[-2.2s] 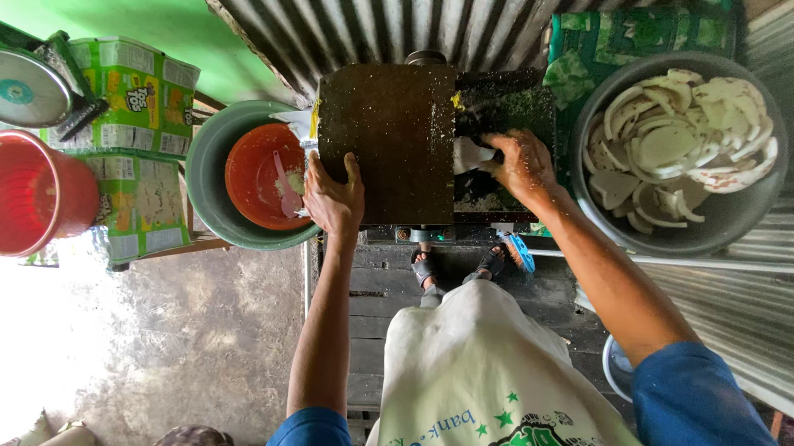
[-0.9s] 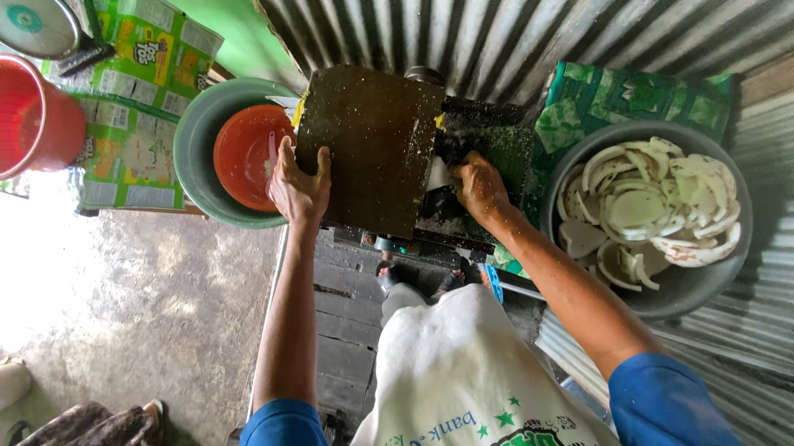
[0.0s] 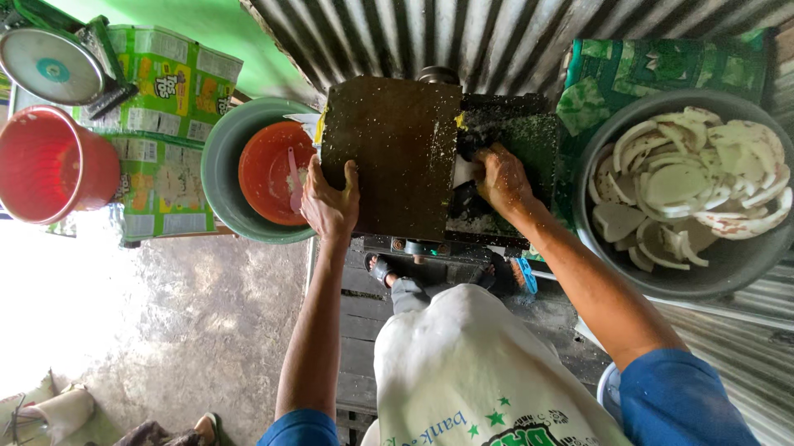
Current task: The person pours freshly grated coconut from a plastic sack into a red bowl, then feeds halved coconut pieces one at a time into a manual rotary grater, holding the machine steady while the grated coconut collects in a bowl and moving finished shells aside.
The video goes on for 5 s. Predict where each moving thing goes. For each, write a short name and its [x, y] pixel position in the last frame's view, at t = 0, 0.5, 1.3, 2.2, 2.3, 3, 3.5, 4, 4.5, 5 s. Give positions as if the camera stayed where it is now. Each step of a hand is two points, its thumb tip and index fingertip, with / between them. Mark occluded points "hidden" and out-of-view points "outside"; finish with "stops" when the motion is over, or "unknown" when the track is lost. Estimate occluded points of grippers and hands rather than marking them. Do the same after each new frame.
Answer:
brown-speckled coconut piece: [617, 221] [617, 221] [617, 221] [617, 221] [617, 221] [617, 221] [617, 221] [617, 221] [601, 221] [629, 181]
right hand: [480, 163]/[475, 158] [491, 171]/[478, 158] [480, 170]/[474, 164] [475, 176]/[471, 170] [474, 178]/[471, 172] [471, 172]/[466, 173] [468, 177]/[465, 176] [482, 171]/[483, 174] [586, 224]/[594, 206] [667, 195]/[666, 163]

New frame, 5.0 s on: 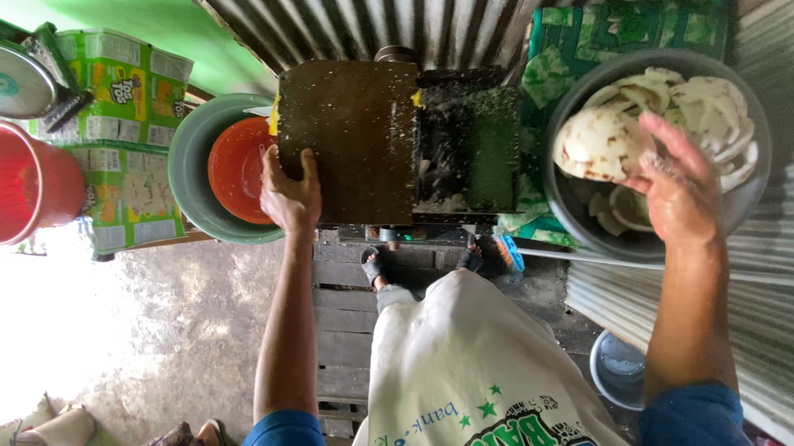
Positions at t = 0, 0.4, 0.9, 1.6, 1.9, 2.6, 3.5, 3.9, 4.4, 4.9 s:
brown-speckled coconut piece: [602, 145] [477, 167] [452, 166] [445, 169] [443, 159] [442, 152] [441, 151] [441, 160] stops
right hand: [640, 156]/[637, 123] [491, 175]/[490, 146] [467, 184]/[469, 151] [460, 183]/[462, 157] [455, 175]/[460, 150] [463, 162]/[451, 149] [443, 149]/[448, 129] [453, 167]/[454, 146] [455, 164]/[445, 145] [449, 171]/[447, 150]

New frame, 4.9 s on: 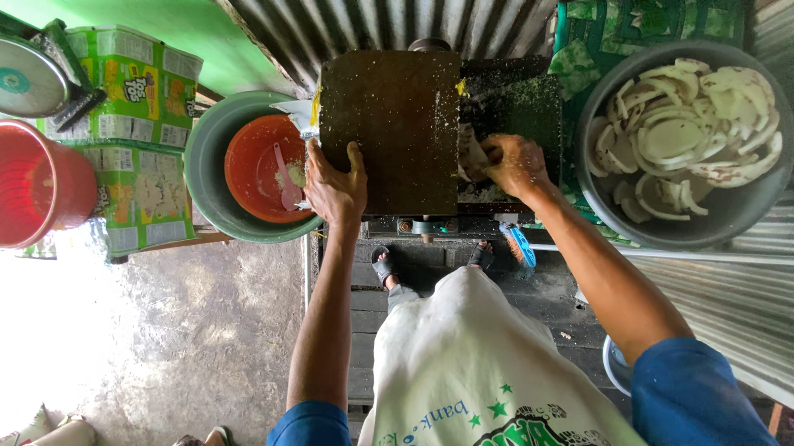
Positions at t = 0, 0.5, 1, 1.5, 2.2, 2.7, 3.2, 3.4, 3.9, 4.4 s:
brown-speckled coconut piece: [473, 154] [474, 136] [470, 131] [472, 136] [475, 143] [472, 142] [472, 144] [471, 144] [468, 143] [464, 143]
right hand: [484, 163]/[481, 142] [487, 147]/[486, 125] [489, 135]/[478, 121] [477, 144]/[478, 126] [486, 133]/[483, 116] [475, 131]/[487, 113] [483, 140]/[481, 133] [491, 145]/[482, 131] [488, 149]/[478, 135] [481, 150]/[473, 140]

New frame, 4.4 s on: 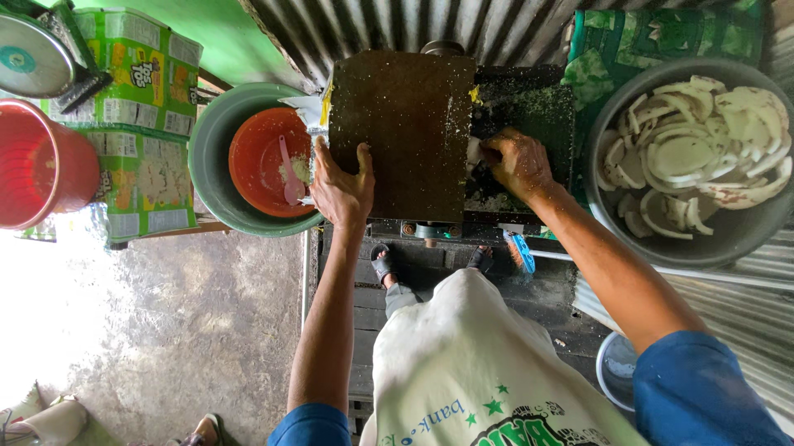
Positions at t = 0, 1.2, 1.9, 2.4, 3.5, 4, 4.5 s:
brown-speckled coconut piece: [474, 150] [466, 155] [459, 158] [459, 158] hidden hidden hidden
rounded coconut piece: [664, 216] [664, 216] [662, 214] [661, 203] [486, 157] stops
left hand: [362, 145]/[314, 137] [358, 148]/[310, 137] [346, 147]/[311, 140] [345, 143]/[320, 142] [353, 139]/[313, 138] stops
right hand: [491, 158]/[483, 147] [484, 154]/[474, 149] [656, 229]/[647, 213] [680, 205]/[677, 180] [498, 173]/[495, 138] [494, 173]/[489, 139] [496, 171]/[488, 138]

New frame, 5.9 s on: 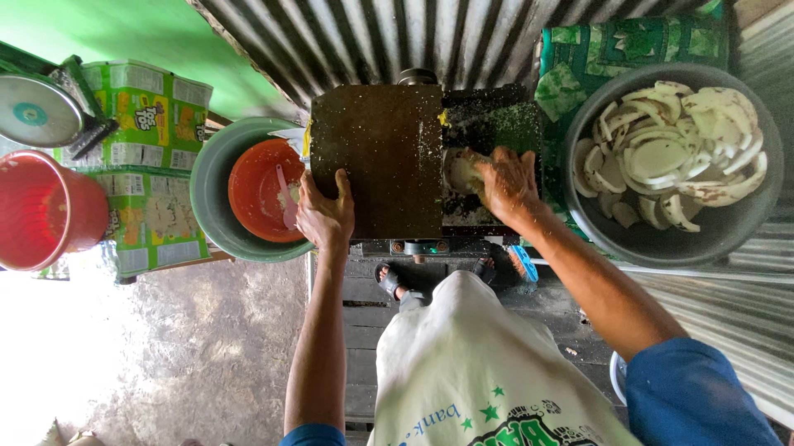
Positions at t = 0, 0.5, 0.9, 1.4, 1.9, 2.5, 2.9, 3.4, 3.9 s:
right hand: [481, 184]/[481, 173] [485, 172]/[485, 171] [480, 173]/[478, 168] [485, 180]/[468, 153] [490, 174]/[488, 172] [482, 169]/[488, 174] [477, 163]/[484, 168] [478, 176]/[472, 166] [485, 162]/[479, 166]

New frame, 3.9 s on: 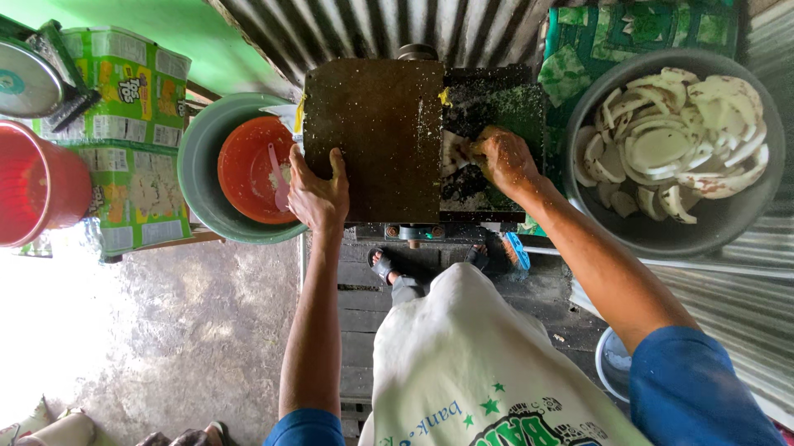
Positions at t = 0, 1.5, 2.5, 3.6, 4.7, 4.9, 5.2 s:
narrow speckled coconut piece: [582, 155] [582, 155] [582, 155] [574, 152] [478, 166] [475, 169] [470, 169]
left hand: [335, 149]/[292, 144] [335, 151]/[292, 145] [328, 153]/[285, 145] [315, 148]/[289, 146] [327, 143]/[292, 139] stops
right hand: [485, 146]/[479, 150] [468, 151]/[460, 146] [455, 150]/[455, 156] [575, 170]/[572, 165] [488, 175]/[482, 145] [483, 180]/[476, 150] [478, 178]/[471, 153]

